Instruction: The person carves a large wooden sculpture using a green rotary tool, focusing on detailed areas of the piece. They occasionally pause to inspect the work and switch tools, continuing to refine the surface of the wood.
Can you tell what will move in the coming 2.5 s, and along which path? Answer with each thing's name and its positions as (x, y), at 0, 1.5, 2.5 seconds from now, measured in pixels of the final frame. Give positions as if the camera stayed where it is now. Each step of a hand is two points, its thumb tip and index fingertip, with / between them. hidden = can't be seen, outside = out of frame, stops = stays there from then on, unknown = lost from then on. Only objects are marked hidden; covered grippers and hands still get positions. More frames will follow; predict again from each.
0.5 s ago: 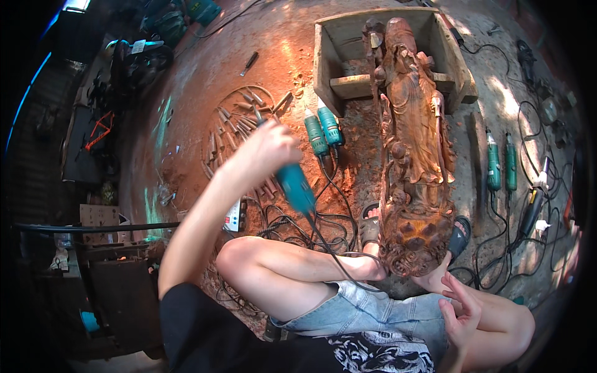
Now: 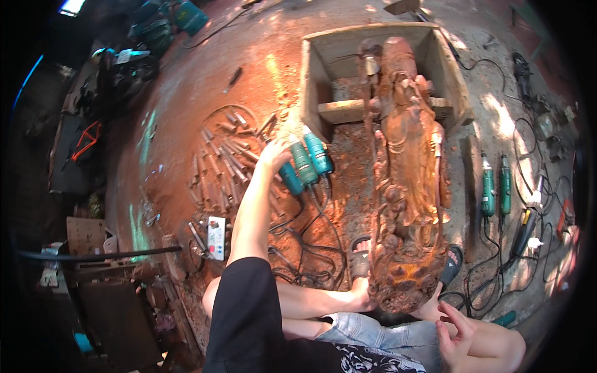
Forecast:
teal rotary tool: (287, 173) hidden (348, 189)
dark green rotary tool: (505, 187) (514, 186) (403, 338)
left hand: (285, 158)/(287, 156) (441, 132)/(454, 99) (437, 305)/(449, 301)
right hand: (437, 324)/(443, 305) (514, 183)/(500, 188) (414, 369)/(438, 337)

